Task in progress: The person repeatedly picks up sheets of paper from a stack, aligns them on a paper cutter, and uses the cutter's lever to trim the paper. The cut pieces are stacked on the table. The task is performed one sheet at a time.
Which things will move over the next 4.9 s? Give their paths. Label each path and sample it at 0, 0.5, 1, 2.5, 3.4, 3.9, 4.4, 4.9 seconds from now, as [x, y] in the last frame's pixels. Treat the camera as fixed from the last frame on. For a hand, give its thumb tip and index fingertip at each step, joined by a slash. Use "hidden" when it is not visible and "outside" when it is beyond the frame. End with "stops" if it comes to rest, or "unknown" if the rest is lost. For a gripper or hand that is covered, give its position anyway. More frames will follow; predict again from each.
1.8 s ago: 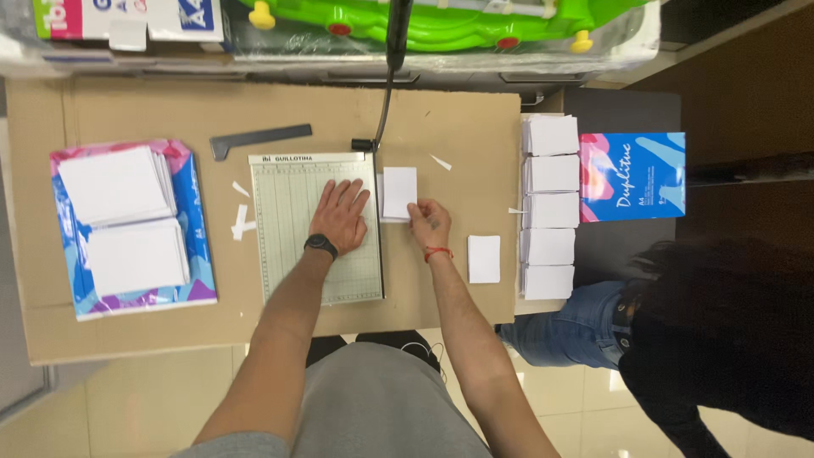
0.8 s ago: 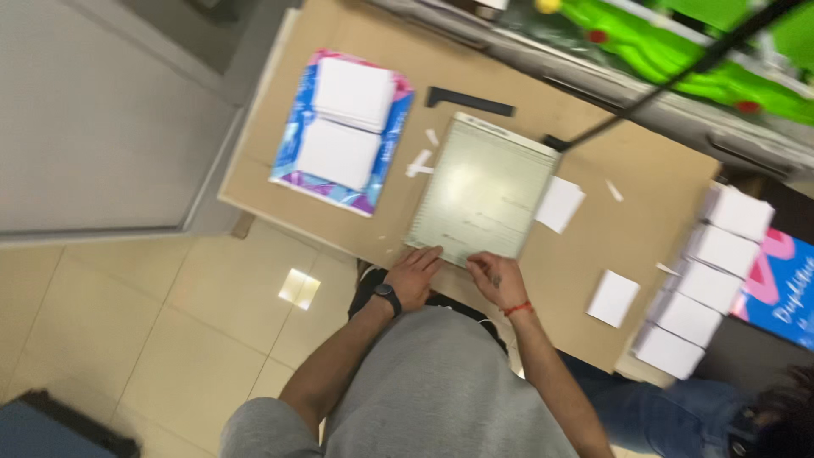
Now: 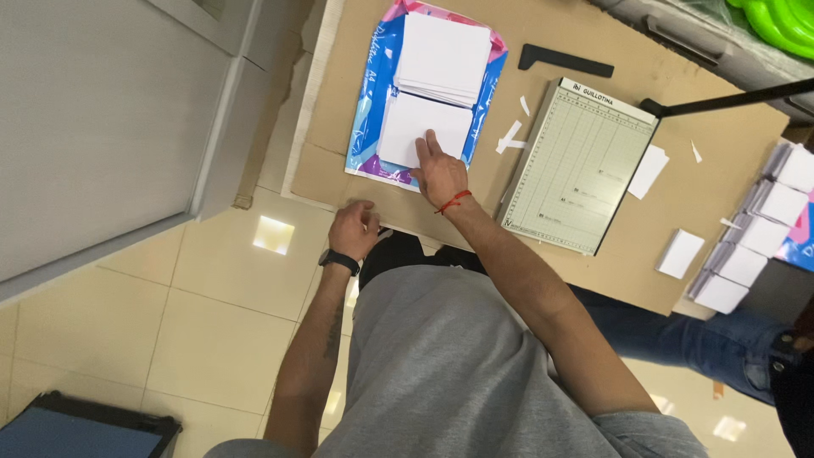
white paper sheet: [424, 132] [423, 131] [428, 126] [566, 215] [639, 185] [639, 175] stops
left hand: [377, 215]/[373, 203] [374, 206]/[373, 197] [372, 204]/[371, 194] [545, 207]/[547, 203] [605, 191]/[608, 172] [609, 183]/[614, 165] [611, 184]/[615, 166] [617, 185]/[621, 166]
right hand: [412, 171]/[418, 139] [409, 167]/[412, 129] [419, 164]/[417, 139] [576, 220]/[578, 218] [631, 180]/[629, 183] [636, 171]/[634, 171] stops

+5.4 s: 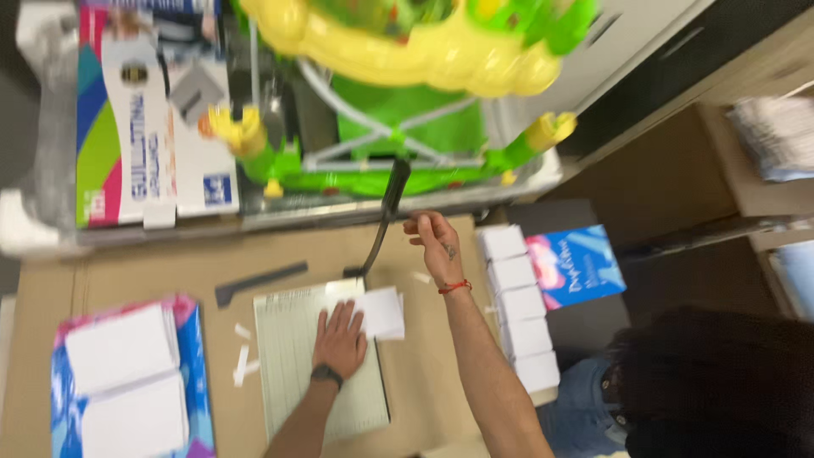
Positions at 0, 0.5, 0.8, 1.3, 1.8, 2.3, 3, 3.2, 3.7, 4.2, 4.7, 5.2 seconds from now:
black paper cutter lever: [385, 216] [387, 308] [381, 357] [393, 310] [385, 224] [376, 236] stops
white paper sheet: [366, 314] [367, 314] [359, 311] [360, 310] [358, 316] [361, 315] [383, 317] stops
left hand: [365, 332]/[364, 310] [366, 335]/[366, 309] [366, 331]/[365, 305] [367, 329]/[367, 305] [369, 326]/[369, 300] [355, 338]/[356, 307] [362, 347]/[360, 312] [350, 391]/[337, 360] outside/[259, 456] outside outside outside
right hand: [419, 216]/[411, 215] [398, 326]/[416, 321] [393, 450]/[401, 446] [415, 339]/[427, 323] [391, 203]/[406, 193] [374, 329]/[376, 327] [418, 415]/[420, 410] [403, 432]/[401, 423] [229, 450]/[236, 439] [161, 457]/[141, 432] [172, 446]/[162, 421] [146, 440]/[151, 431]

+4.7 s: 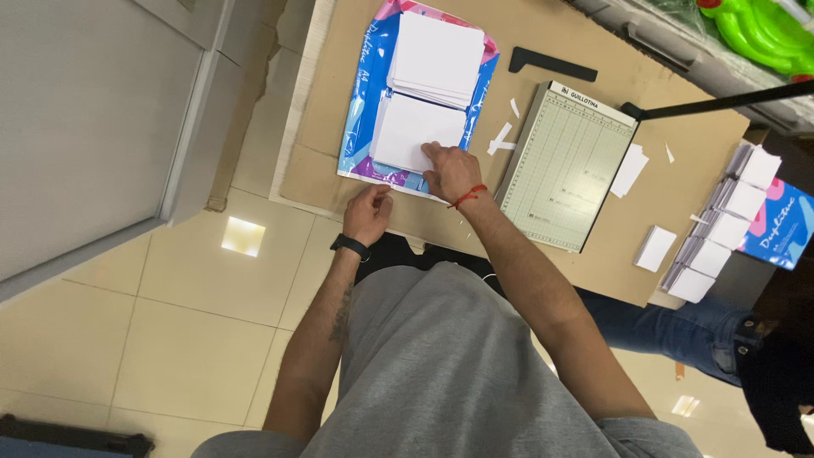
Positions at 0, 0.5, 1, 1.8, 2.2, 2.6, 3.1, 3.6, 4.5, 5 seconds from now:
white paper sheet: [421, 135] [422, 132] [521, 180] [541, 204] [539, 200] [542, 220] [552, 211] [538, 209] [582, 215] [620, 163]
left hand: [389, 198]/[390, 187] [392, 183]/[393, 173] [493, 186]/[491, 181] [515, 195]/[523, 192] [516, 191]/[523, 190] [529, 191]/[531, 194] [524, 200]/[530, 197] [521, 199]/[526, 191] [552, 201]/[541, 210] [605, 170]/[608, 155]
right hand: [424, 176]/[422, 151] [428, 160]/[430, 155] [517, 194]/[523, 192] [548, 213]/[554, 203] [553, 210]/[555, 205] [554, 219]/[560, 211] [551, 216]/[557, 211] [536, 214]/[541, 206] [596, 218]/[594, 220] [619, 163]/[615, 167]

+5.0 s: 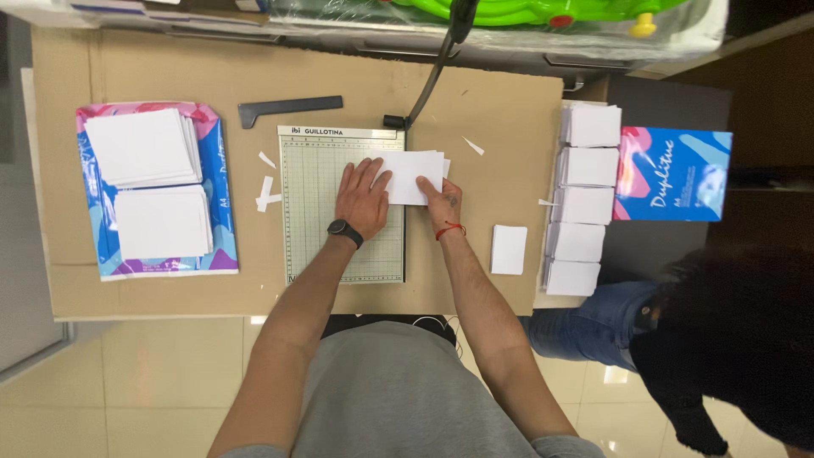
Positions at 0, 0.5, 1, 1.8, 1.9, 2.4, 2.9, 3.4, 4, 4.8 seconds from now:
black paper cutter lever: [445, 51] [445, 51] [445, 51] [445, 51] [445, 51] [445, 51] [445, 51] [442, 39] [418, 145] [409, 222]
left hand: [386, 190]/[388, 173] [387, 192]/[388, 172] [388, 193]/[388, 172] [386, 192]/[391, 168] [386, 192]/[391, 169] [389, 193]/[391, 171] [395, 194]/[400, 169] stops
right hand: [412, 175]/[416, 179] [411, 172]/[415, 175] [409, 171]/[413, 173] [406, 170]/[411, 173] [407, 170]/[411, 173] [410, 171]/[414, 175] [445, 66]/[493, 26] outside [431, 147]/[461, 161] [399, 319]/[415, 302]

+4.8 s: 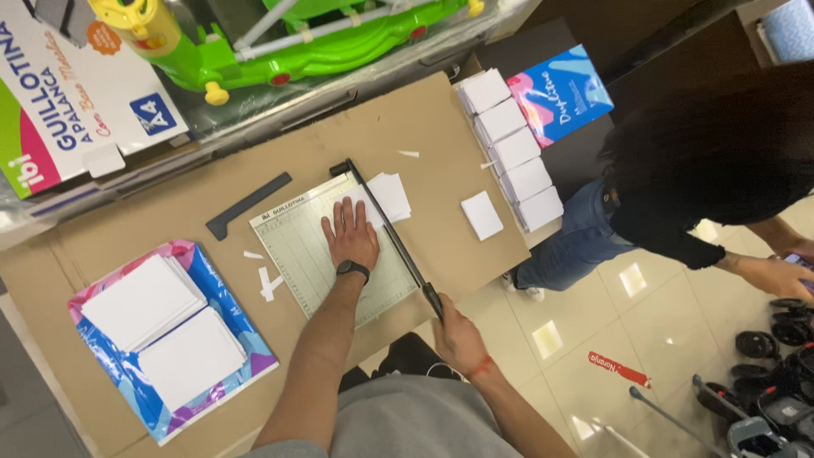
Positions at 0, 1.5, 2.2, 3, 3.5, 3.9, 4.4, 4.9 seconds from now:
black paper cutter lever: [394, 239] [364, 118] stops
white paper sheet: [361, 207] [384, 196] [385, 206] stops
white paper sheet: [191, 359] [191, 359] [191, 359] [191, 359] [177, 351] [179, 358] stops
left hand: [370, 224]/[361, 201] [369, 227]/[360, 204] [364, 232]/[354, 208] [275, 422]/[272, 405] [259, 421]/[256, 404] [259, 420]/[255, 405] [258, 419]/[254, 403] [254, 426]/[251, 410]
right hand: [433, 317]/[437, 298] [393, 205]/[396, 206] [427, 286]/[425, 276] [218, 393]/[197, 377] [216, 370]/[194, 361] [219, 383]/[189, 360] stops

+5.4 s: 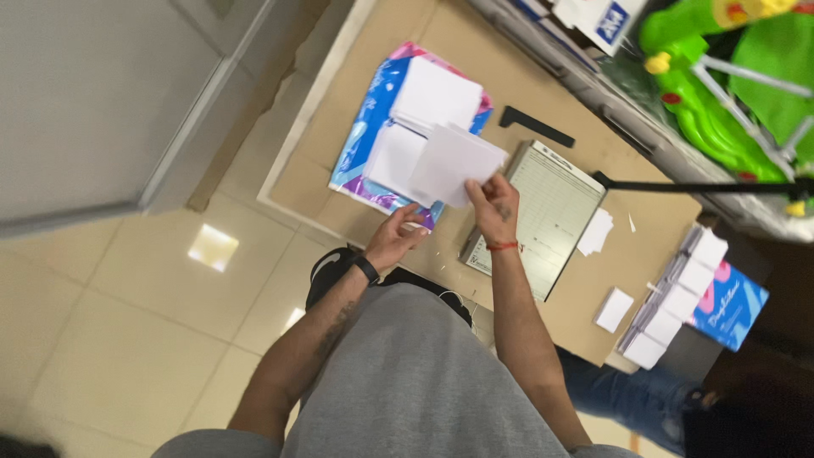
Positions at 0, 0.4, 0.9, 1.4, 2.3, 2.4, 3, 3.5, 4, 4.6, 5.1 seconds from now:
black paper cutter lever: [712, 187] [712, 187] [712, 187] [712, 187] [712, 187] [712, 187] [712, 187] [712, 187] [712, 187] [712, 187] [790, 236]
white paper sheet: [458, 167] [514, 238] [521, 254] [530, 249] [593, 230] [594, 231] [593, 230] [589, 229] [590, 229] [596, 234] [599, 229]
left hand: [424, 232]/[422, 209] [491, 233]/[488, 231] [503, 241]/[510, 237] [514, 242]/[515, 242] [584, 236]/[593, 223] [580, 237]/[590, 222] [579, 238]/[589, 222] [575, 236]/[587, 221] [575, 236]/[586, 221] [581, 242]/[590, 225] [587, 240]/[597, 221]
right hand: [465, 181]/[468, 175] [525, 252]/[536, 246] [535, 263]/[542, 255] [540, 262]/[541, 260] [594, 231]/[592, 234] [594, 230]/[592, 233] [598, 230]/[595, 233] [595, 232]/[591, 234] [596, 232]/[592, 233] [655, 224]/[649, 220] outside

